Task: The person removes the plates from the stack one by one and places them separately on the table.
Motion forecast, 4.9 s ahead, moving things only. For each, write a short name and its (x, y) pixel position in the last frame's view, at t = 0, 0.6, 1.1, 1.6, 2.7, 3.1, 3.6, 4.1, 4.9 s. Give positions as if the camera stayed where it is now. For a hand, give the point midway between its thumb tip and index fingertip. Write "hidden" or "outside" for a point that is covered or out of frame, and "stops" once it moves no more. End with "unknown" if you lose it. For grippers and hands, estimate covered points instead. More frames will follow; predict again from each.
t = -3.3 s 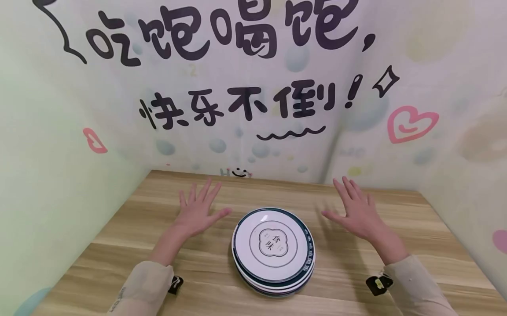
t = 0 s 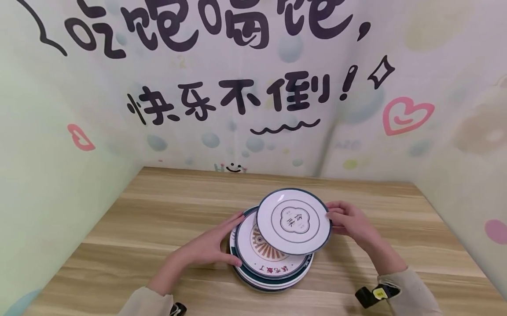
small white plate with flower outline: (294, 221) (307, 198) (314, 192) (317, 193) (316, 195) (321, 193) stops
right hand: (323, 210) (335, 195) (339, 195) (339, 198) (339, 200) (343, 198) (338, 197) (313, 207) (297, 222)

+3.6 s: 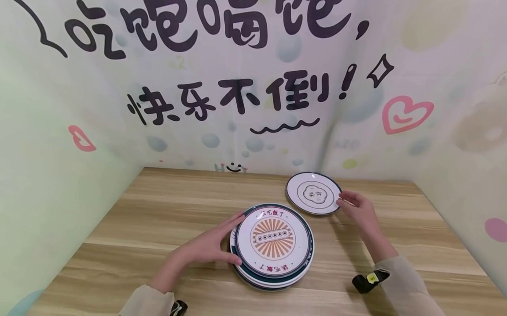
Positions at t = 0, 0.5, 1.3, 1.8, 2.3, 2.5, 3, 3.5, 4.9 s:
orange sunburst plate: (272, 237) (272, 237) (273, 237) (284, 235) (305, 227) (318, 216) (339, 202) (356, 197) (378, 195)
right hand: (338, 196) (313, 206) (297, 221) (306, 217) (327, 207) (340, 200) (364, 195) (380, 198) (397, 206)

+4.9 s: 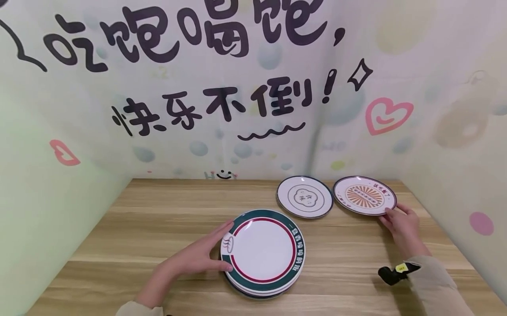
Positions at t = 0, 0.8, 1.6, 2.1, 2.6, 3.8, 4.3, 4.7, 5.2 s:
green-rimmed plate with red ring: (262, 251) (262, 251) (262, 251) (262, 251) (262, 251) (262, 251) (263, 252) (265, 251) (276, 253)
right hand: (385, 205) (389, 207) (381, 199) (355, 197) (334, 201) (295, 221) (292, 228) (296, 227) (307, 232)

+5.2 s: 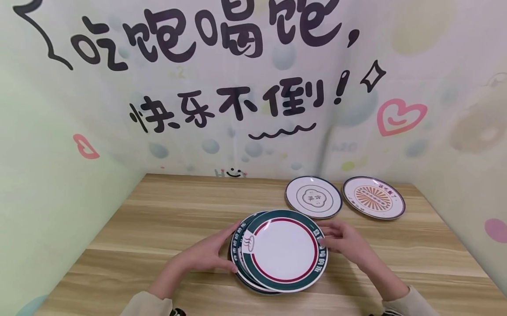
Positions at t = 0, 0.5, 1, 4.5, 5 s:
green-rimmed plate with red ring: (284, 250) (292, 243) (313, 235) hidden (445, 248)
right hand: (315, 232) (324, 227) (347, 222) unknown

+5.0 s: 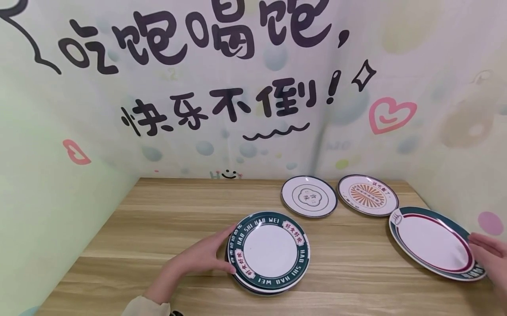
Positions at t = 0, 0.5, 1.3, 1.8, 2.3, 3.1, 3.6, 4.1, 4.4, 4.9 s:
green-rimmed HAO SHI HAO WEI plate: (270, 250) (270, 250) (270, 250) (270, 250) (277, 246) (310, 233) (345, 231) (358, 238) stops

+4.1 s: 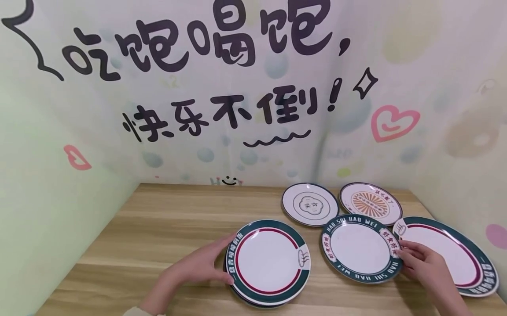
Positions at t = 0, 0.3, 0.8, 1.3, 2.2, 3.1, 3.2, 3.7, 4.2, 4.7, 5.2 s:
green-rimmed plate with red ring: (268, 262) (268, 262) (268, 262) (268, 262) (268, 261) (266, 261) (264, 260) (257, 250) (242, 222) (238, 198) (243, 199)
right hand: (397, 244) (399, 248) (392, 251) (387, 253) (381, 241) (306, 241) (302, 243) (294, 253) (292, 262) stops

